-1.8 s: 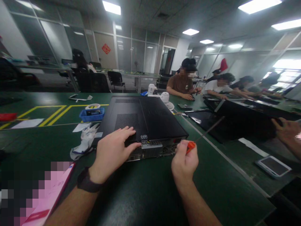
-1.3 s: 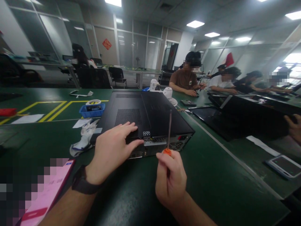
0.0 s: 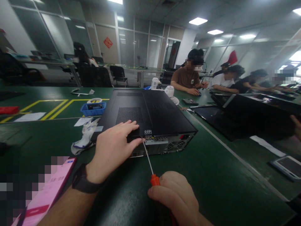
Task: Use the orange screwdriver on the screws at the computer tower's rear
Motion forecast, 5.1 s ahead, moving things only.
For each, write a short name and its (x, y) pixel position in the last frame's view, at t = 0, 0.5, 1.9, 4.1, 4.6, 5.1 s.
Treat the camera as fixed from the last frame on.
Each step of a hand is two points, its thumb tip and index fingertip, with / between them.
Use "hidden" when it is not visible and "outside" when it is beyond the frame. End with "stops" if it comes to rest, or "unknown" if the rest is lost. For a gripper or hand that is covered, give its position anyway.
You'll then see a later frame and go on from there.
right hand: outside/(149, 195) (154, 225)/(148, 196) (158, 206)/(158, 202) (164, 209)/(160, 202) (159, 210)/(155, 198) (157, 211)/(151, 196)

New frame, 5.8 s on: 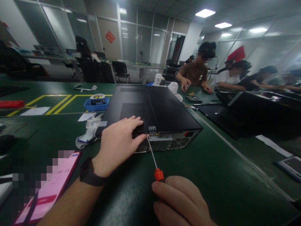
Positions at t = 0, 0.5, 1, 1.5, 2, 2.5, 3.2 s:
left hand: (143, 132)/(142, 123) (143, 133)/(142, 122) (145, 134)/(142, 122) (146, 134)/(142, 122) (146, 135)/(142, 122) (146, 135)/(142, 122) (150, 144)/(139, 155)

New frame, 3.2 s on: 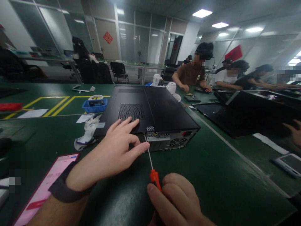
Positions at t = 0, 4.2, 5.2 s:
left hand: (148, 145)/(137, 156) (138, 134)/(141, 123) (138, 134)/(141, 123)
right hand: (152, 218)/(148, 189) (158, 206)/(158, 192) (162, 208)/(155, 191)

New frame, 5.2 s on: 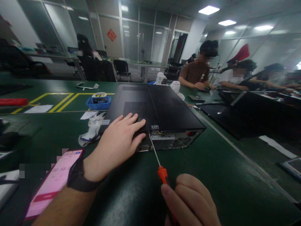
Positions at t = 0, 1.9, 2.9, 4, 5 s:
orange and black screwdriver: (163, 173) (155, 173) (153, 175) (147, 177) (147, 177)
right hand: (169, 208)/(161, 191) (157, 211)/(151, 201) (149, 212)/(143, 210) (141, 220)/(136, 208) (140, 205)/(137, 204)

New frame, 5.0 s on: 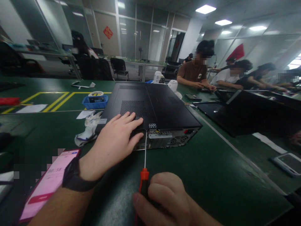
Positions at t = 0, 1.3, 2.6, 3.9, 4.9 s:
orange and black screwdriver: (144, 175) (149, 174) (162, 178) (161, 179) (161, 177)
right hand: (137, 202)/(135, 201) (145, 220)/(144, 200) (165, 204)/(169, 189) (162, 196)/(166, 190) (162, 198)/(167, 189)

